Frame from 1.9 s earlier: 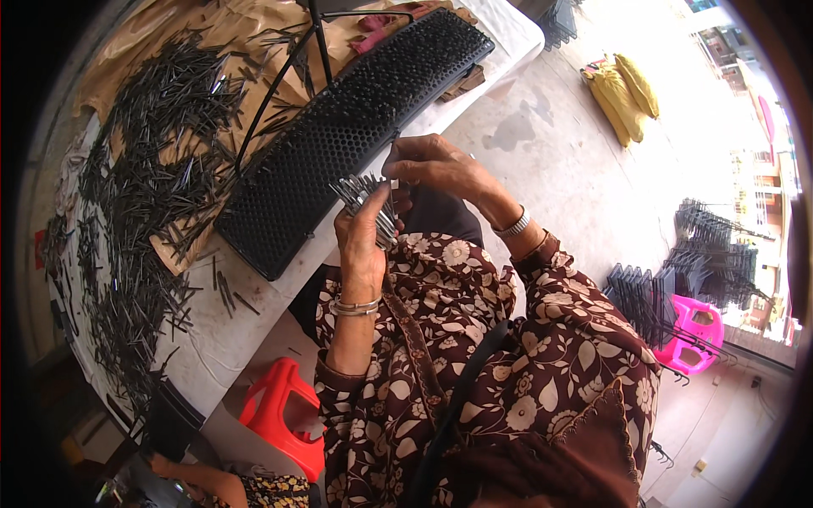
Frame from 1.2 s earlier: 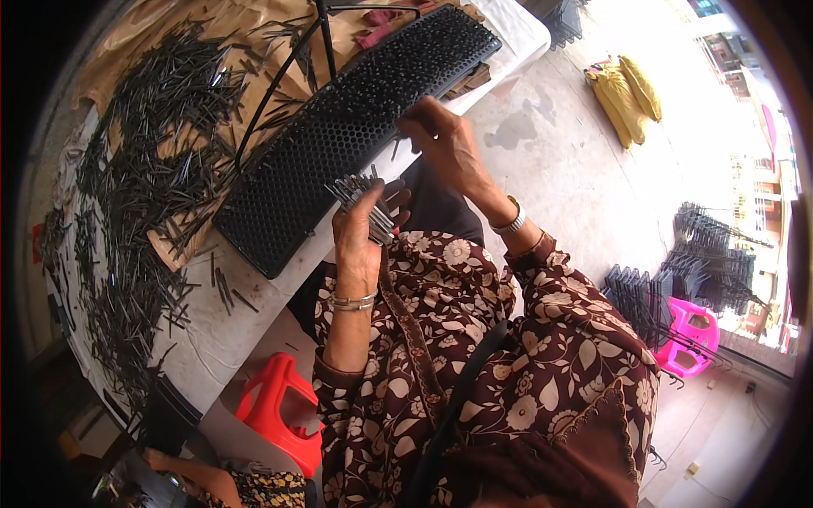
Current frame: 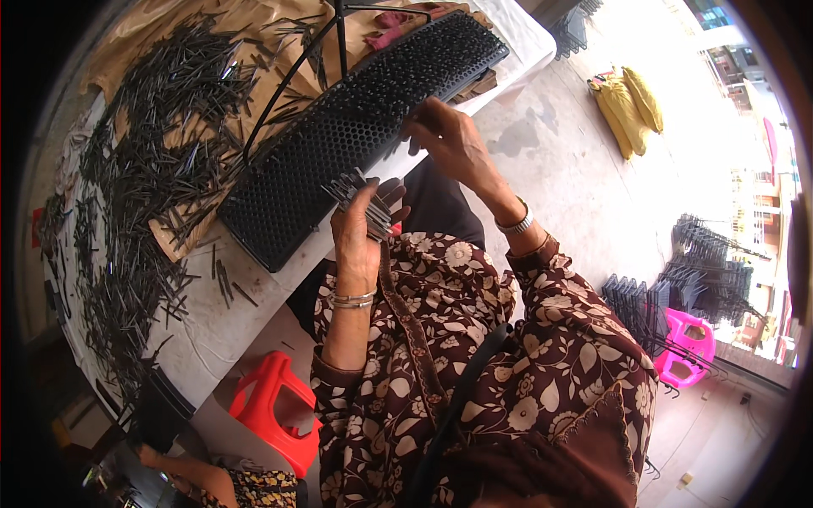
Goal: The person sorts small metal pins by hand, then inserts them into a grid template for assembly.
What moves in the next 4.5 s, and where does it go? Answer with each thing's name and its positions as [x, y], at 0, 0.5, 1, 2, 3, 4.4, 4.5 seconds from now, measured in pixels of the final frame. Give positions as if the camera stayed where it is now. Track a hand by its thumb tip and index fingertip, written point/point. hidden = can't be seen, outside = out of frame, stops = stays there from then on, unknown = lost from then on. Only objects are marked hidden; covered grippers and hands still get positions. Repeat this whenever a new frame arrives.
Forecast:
right hand: [407, 132]/[410, 131] [399, 115]/[404, 109] [394, 116]/[395, 107] [387, 173]/[387, 171] [393, 104]/[401, 98] [395, 106]/[398, 103] [398, 112]/[399, 115]

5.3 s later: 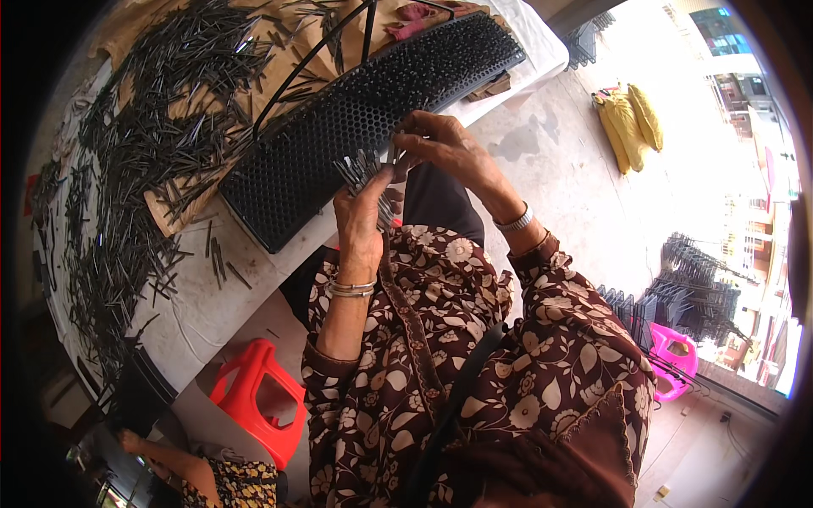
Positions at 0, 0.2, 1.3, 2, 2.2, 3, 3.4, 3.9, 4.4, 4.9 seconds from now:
right hand: [399, 138]/[396, 138] [399, 141]/[399, 141] [407, 95]/[413, 88] [407, 96]/[411, 88] [405, 99]/[409, 91] [394, 103]/[395, 97] [399, 121]/[400, 107] [412, 131]/[411, 127] [407, 100]/[412, 93] [398, 115]/[397, 107]

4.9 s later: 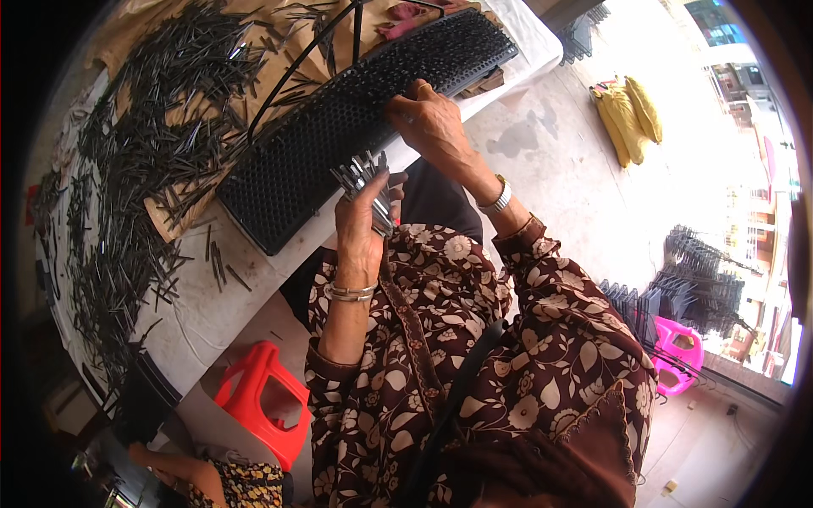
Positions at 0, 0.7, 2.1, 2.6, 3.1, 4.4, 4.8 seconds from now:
bundle of metal pins: [367, 185] [359, 188] [357, 191] [356, 192] [355, 187] [350, 188] [358, 195]
left hand: [384, 170]/[384, 167] [369, 169]/[374, 165] [373, 174]/[375, 170] [364, 170]/[368, 166] stops
right hand: [391, 114]/[389, 106] [417, 109]/[418, 105] [379, 154]/[375, 153] [397, 91]/[400, 87] [382, 86]/[382, 80] [378, 118]/[378, 119] [367, 81]/[372, 76]

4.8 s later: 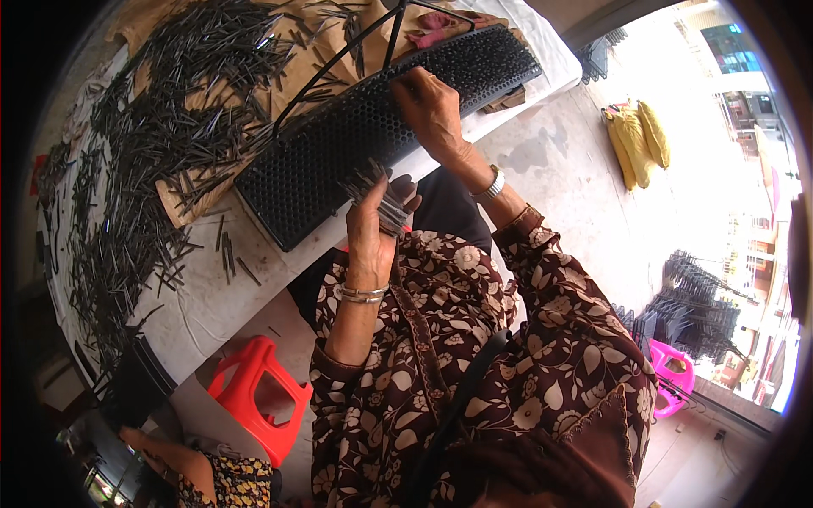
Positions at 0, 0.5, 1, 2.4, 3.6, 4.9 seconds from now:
bundle of metal pins: [377, 198] [375, 194] [371, 192] [365, 191] [363, 191] [369, 182]
right hand: [396, 87]/[402, 83] [394, 88]/[403, 82] [390, 88]/[398, 84] [396, 119]/[400, 117] [388, 129]/[389, 129] [385, 89]/[390, 85]

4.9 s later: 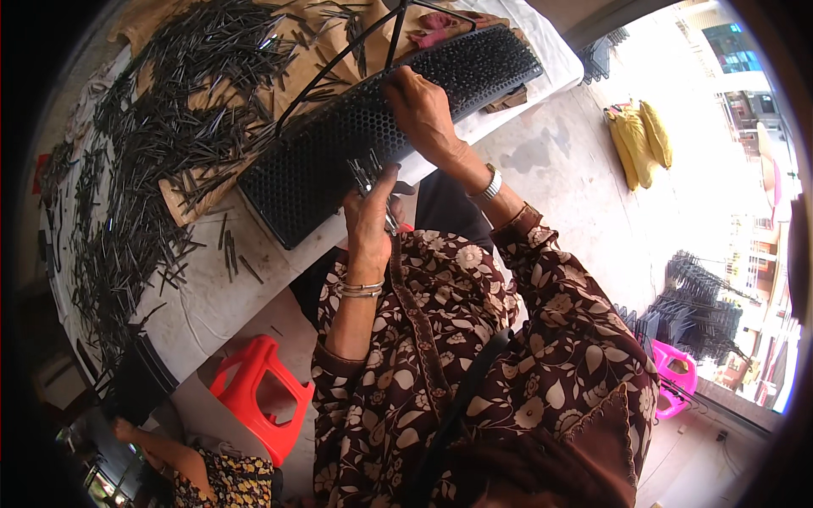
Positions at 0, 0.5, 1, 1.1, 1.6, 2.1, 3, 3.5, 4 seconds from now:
bundle of metal pins: [371, 182] [374, 183] [371, 185] [374, 185] [377, 188] [385, 198] [388, 191] [395, 184] [389, 188]
left hand: [395, 167]/[394, 173] [399, 167]/[401, 174] [398, 169]/[398, 173] [401, 170]/[400, 171] [396, 168]/[402, 171] [388, 169]/[395, 167] [407, 169]/[414, 177] stops
right hand: [386, 89]/[391, 85] [379, 90]/[384, 85] [381, 147]/[372, 133] [386, 162]/[375, 149] [395, 97]/[398, 95] [389, 98]/[392, 92] [386, 161]/[380, 156] [398, 147]/[391, 143] [406, 124]/[404, 123]

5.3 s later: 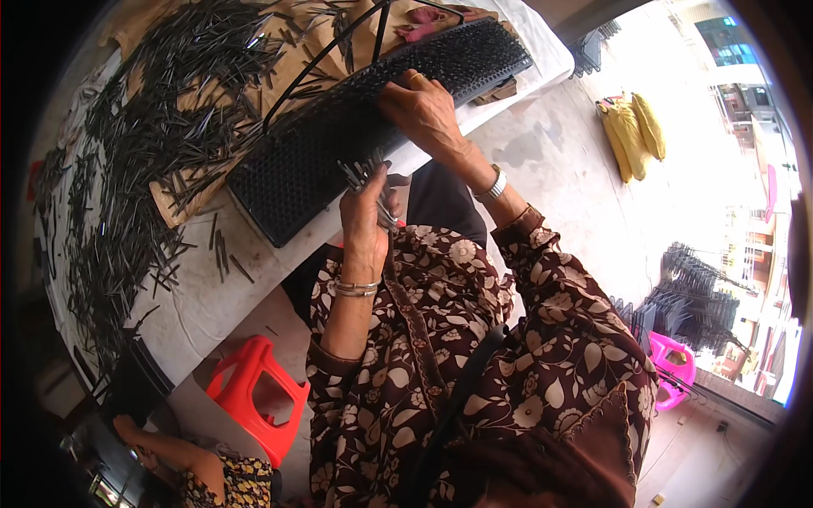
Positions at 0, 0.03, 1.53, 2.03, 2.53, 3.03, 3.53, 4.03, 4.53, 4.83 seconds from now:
bundle of metal pins: [367, 183] [368, 183] [371, 187] [367, 187] [360, 190] [362, 184] [378, 192] [346, 150] [355, 180] [361, 190]
left hand: [383, 165]/[387, 165] [383, 165]/[387, 165] [388, 165]/[390, 168] [393, 168]/[390, 168] [368, 164]/[375, 163] [374, 164]/[381, 166] [394, 171]/[398, 171] [344, 116]/[356, 112] [349, 155]/[359, 148] [376, 169]/[378, 168]
right hand: [386, 100]/[390, 94] [384, 102]/[387, 96] [400, 108]/[401, 101] [390, 159]/[386, 157] [383, 98]/[387, 93] [358, 95]/[361, 87] [354, 139]/[355, 155] [401, 106]/[351, 118] [374, 140]/[355, 151] [376, 157]/[372, 162]

